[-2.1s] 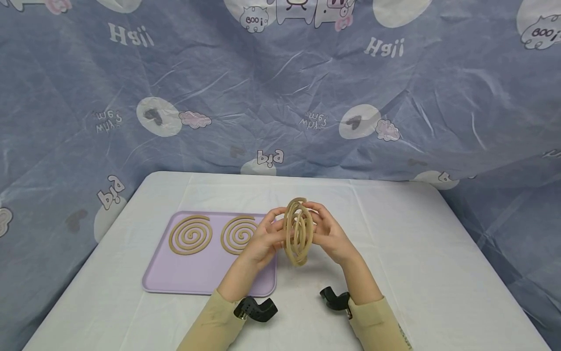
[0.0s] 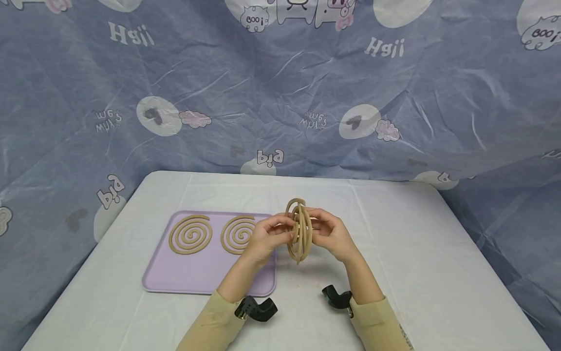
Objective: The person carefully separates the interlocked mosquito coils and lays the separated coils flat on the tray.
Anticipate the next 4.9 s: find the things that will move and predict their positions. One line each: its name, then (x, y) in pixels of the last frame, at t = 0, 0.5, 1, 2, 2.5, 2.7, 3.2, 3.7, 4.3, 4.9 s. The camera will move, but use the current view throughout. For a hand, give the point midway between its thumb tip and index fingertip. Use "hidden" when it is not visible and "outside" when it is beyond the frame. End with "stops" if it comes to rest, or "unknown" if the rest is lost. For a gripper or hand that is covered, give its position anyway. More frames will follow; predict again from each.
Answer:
tan spiral mosquito coil: (297, 230) (297, 230) (297, 229) (295, 227) (293, 221) (292, 221) (292, 225) (288, 224) (284, 222) (283, 220)
left hand: (301, 231) (297, 231) (301, 228) (297, 227) (296, 220) (294, 220) (291, 225) (291, 222) (289, 221) (285, 218)
right hand: (310, 225) (312, 227) (313, 224) (313, 225) (315, 216) (315, 215) (316, 224) (313, 223) (313, 221) (317, 219)

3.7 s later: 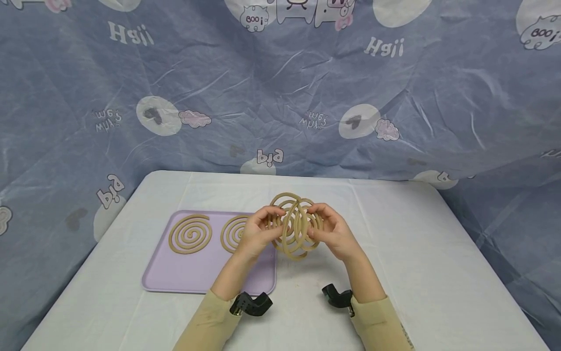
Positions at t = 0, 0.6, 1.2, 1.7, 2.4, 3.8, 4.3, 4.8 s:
tan spiral mosquito coil: (288, 223) (284, 221) (282, 219) (282, 220) (282, 220) (280, 213) (277, 210) (272, 207)
tan spiral mosquito coil: (303, 227) (303, 224) (306, 222) (312, 222) (312, 222) (310, 213) (312, 209) (308, 206)
left hand: (291, 222) (289, 220) (284, 218) (283, 219) (283, 219) (283, 212) (281, 209) (275, 207)
right hand: (313, 223) (312, 221) (316, 219) (318, 220) (318, 219) (318, 210) (320, 204) (335, 207)

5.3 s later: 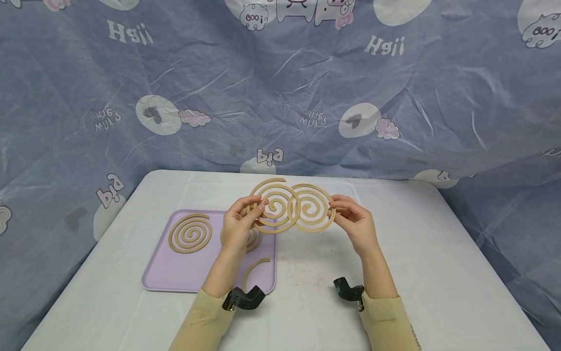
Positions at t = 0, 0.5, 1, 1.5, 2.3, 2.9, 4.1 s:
tan spiral mosquito coil: (274, 206) (272, 208) (267, 203) (267, 205) (226, 221) (195, 241) (188, 261)
tan spiral mosquito coil: (310, 208) (308, 213) (312, 212) (309, 216) (272, 232) (248, 246) (238, 265)
left hand: (268, 202) (266, 204) (259, 200) (260, 203) (217, 218) (186, 235) (187, 250)
right hand: (336, 211) (335, 213) (341, 210) (338, 210) (299, 226) (276, 241) (259, 254)

